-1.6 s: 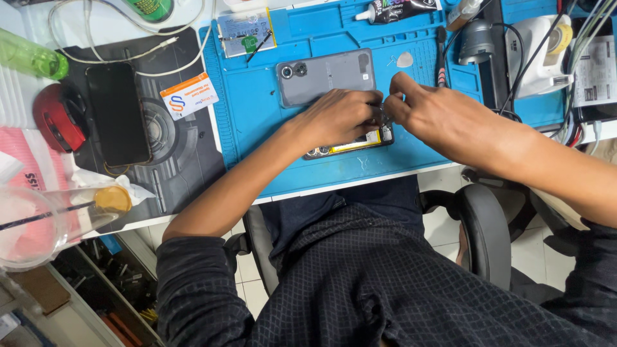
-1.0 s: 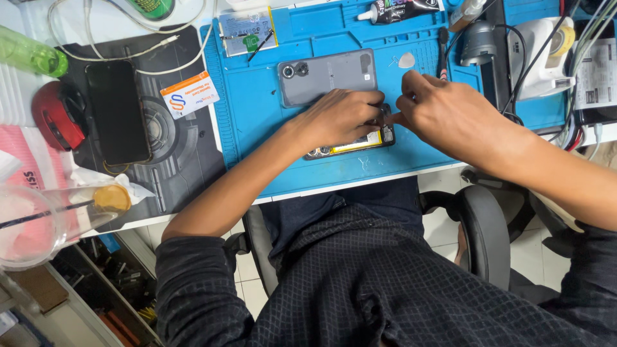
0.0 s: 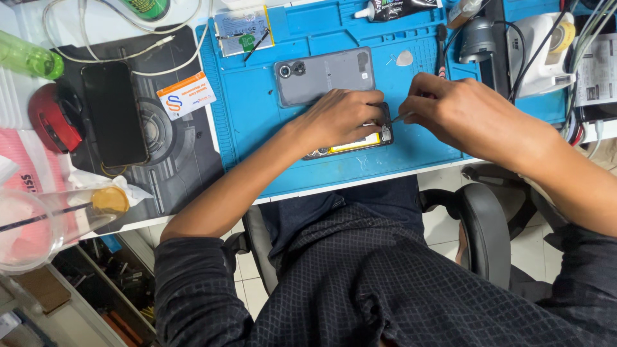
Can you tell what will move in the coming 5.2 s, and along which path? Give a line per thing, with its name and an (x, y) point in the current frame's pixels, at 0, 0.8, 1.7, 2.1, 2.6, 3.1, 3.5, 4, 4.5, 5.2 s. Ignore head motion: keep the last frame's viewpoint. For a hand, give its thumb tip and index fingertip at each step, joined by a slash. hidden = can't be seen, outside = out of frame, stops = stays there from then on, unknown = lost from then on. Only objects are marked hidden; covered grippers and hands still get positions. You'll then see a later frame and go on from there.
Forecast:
precision screwdriver with red cap: (409, 112) (431, 115) (427, 108) (424, 111) (420, 115) (411, 113) (404, 112) stops
left hand: (377, 132)/(380, 125) (368, 122)/(369, 118) (374, 121)/(377, 114) (369, 118)/(373, 113) (369, 118)/(369, 113) (371, 124)/(370, 114) (353, 109)/(365, 92) (323, 63)/(324, 59) (328, 59)/(323, 56) (375, 147)/(376, 98)
right hand: (413, 123)/(408, 110) (431, 126)/(428, 111) (421, 121)/(421, 106) (420, 121)/(419, 108) (418, 125)/(417, 113) (400, 123)/(418, 106) (404, 121)/(407, 104) (399, 118)/(419, 100) (398, 115)/(422, 101) (402, 122)/(412, 95)

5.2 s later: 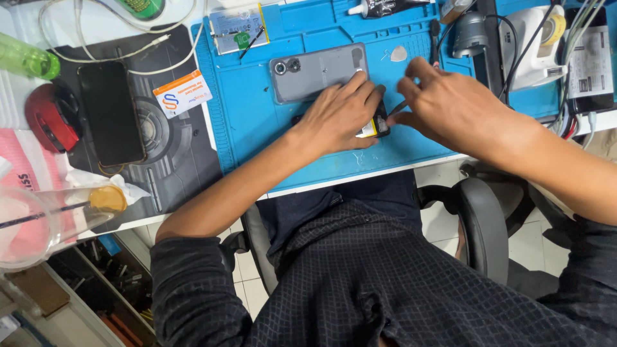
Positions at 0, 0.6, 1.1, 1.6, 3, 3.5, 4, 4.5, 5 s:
left hand: (373, 144)/(373, 95) (367, 148)/(375, 102) (380, 145)/(380, 119) (379, 134)/(381, 122) (375, 131)/(375, 124) stops
right hand: (399, 118)/(409, 92) (400, 126)/(404, 97) (406, 119)/(400, 100) (412, 119)/(406, 107) (415, 114)/(415, 67) unknown

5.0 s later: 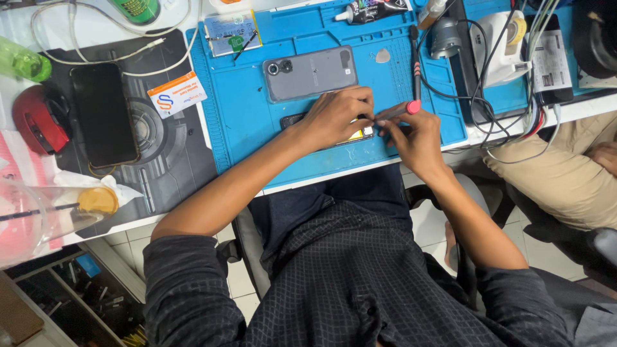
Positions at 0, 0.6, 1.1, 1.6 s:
precision screwdriver with red cap: (395, 112) (400, 107) (411, 97) (410, 91)
left hand: (369, 126)/(367, 120) (369, 126)/(370, 120) (370, 126)/(371, 121) (327, 73)/(321, 70)
right hand: (383, 121)/(380, 119) (392, 110)/(392, 97) (403, 98)/(402, 98) (400, 92)/(402, 91)

